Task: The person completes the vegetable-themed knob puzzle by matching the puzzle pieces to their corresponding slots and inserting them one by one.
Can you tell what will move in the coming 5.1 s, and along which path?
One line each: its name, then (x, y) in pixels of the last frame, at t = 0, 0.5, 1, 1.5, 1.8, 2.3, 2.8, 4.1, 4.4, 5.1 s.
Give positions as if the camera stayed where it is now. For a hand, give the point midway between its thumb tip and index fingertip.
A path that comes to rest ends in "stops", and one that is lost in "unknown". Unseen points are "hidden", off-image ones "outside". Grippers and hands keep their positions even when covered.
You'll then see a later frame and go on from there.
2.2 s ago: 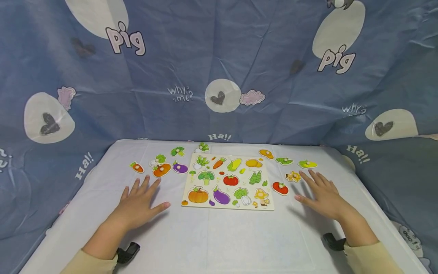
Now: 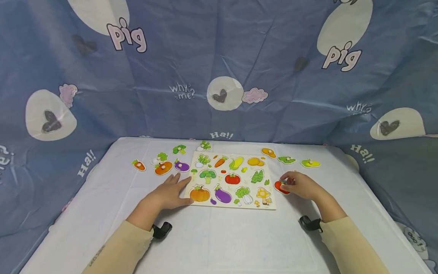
red tomato puzzle piece: (282, 187) (282, 187) (282, 187) (281, 183) (272, 180) (256, 175) (240, 174) (232, 178) stops
right hand: (276, 185) (274, 186) (277, 187) (275, 183) (267, 179) (250, 174) (234, 173) (226, 177) stops

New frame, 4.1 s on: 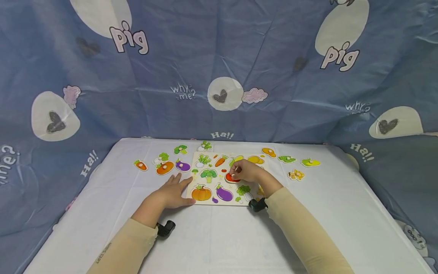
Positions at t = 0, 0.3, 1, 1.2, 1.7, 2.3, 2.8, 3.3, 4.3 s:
right hand: (227, 177) (227, 177) (227, 177) (228, 175) (244, 169) (277, 166) (293, 167) (292, 173) (291, 175)

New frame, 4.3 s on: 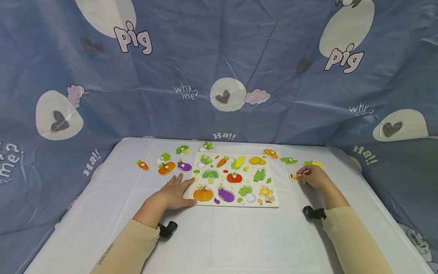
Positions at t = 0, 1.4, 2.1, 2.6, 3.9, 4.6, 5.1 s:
yellow-orange mushroom puzzle piece: (298, 177) (289, 179) (275, 187) (268, 194) stops
right hand: (293, 177) (284, 178) (270, 187) (264, 193) (260, 196) (273, 182) (291, 167)

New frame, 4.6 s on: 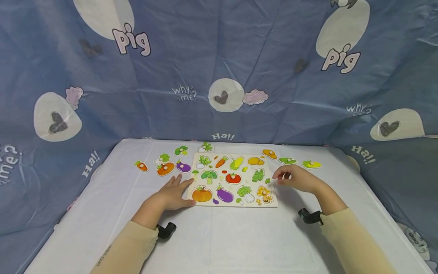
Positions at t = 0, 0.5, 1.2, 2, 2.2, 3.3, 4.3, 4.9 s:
yellow-green corn puzzle piece: (311, 164) (311, 164) (311, 164) (310, 166) (310, 165) (304, 162) (283, 161) (264, 159)
right hand: (271, 182) (289, 167) (303, 159) (306, 165) (307, 165) (301, 161) (279, 158) (261, 156)

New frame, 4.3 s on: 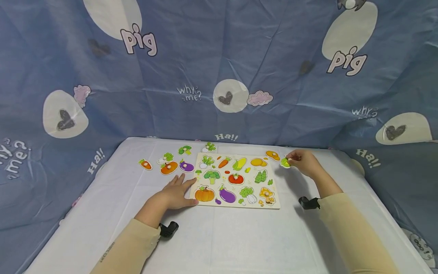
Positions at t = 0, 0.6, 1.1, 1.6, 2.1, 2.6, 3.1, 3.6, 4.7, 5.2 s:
yellow-green corn puzzle piece: (286, 162) (267, 160) (251, 160) (240, 163) stops
right hand: (283, 160) (265, 158) (248, 158) (237, 160) (233, 163) (233, 164) (234, 163) (244, 156) (277, 153) (287, 157)

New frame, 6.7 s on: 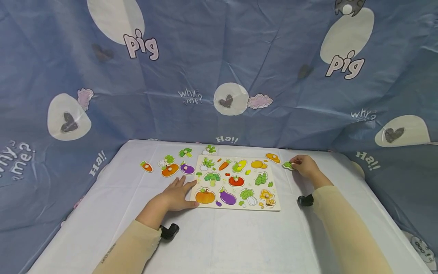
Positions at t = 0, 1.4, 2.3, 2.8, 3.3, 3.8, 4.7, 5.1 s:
green pea pod puzzle piece: (289, 166) (274, 170) (260, 180) stops
right hand: (287, 164) (271, 169) (256, 179) (255, 179) (256, 178) (256, 178) (267, 162) (269, 156)

